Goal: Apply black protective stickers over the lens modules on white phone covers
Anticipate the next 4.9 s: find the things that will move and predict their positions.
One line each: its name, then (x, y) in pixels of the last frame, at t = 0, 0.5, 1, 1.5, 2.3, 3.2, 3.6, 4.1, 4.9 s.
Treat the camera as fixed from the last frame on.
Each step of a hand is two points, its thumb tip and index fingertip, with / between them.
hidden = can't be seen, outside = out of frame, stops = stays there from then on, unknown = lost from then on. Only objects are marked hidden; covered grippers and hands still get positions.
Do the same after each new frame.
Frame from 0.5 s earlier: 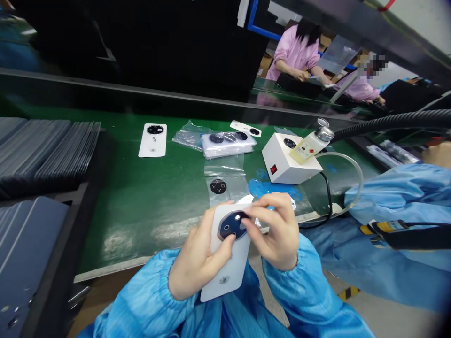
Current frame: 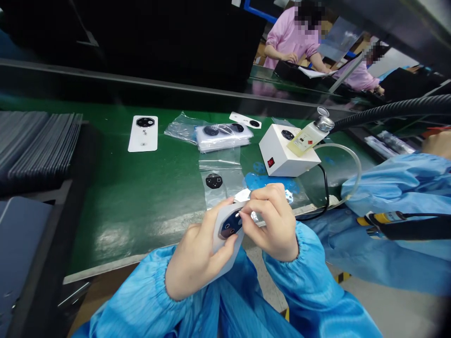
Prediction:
white phone cover with octagonal lens module: (227, 241) (228, 245) (232, 232) (231, 250) (235, 254) (233, 243) (229, 245) (226, 236) (350, 259)
blue octagonal protective film: (231, 224) (233, 223) (235, 223) (235, 227) (235, 222) (234, 224) (231, 218) (233, 255) hidden
left hand: (230, 233)/(233, 198) (233, 233)/(236, 200) (235, 231)/(238, 201) (235, 235)/(237, 204) (232, 233)/(218, 188) (234, 236)/(233, 201) (232, 231)/(228, 194) (234, 221)/(221, 184) (354, 228)/(348, 220)
right hand: (245, 208)/(246, 215) (244, 209)/(246, 217) (248, 207)/(248, 213) (248, 214)/(246, 219) (244, 224)/(245, 229) (245, 210)/(248, 214) (241, 219)/(242, 225) (254, 260)/(259, 266) (273, 188)/(275, 185)

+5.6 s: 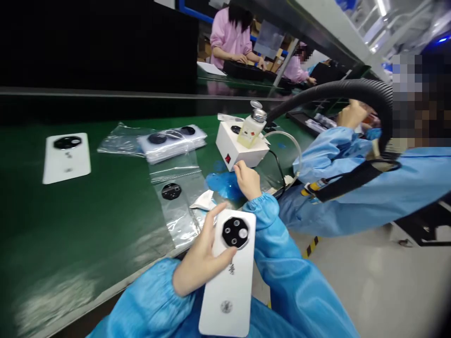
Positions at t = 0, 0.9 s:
white phone cover with octagonal lens module: (230, 272) (129, 297)
left hand: (239, 246)/(226, 205) (139, 268)/(101, 214)
right hand: (231, 172)/(235, 170) (193, 208)/(191, 206)

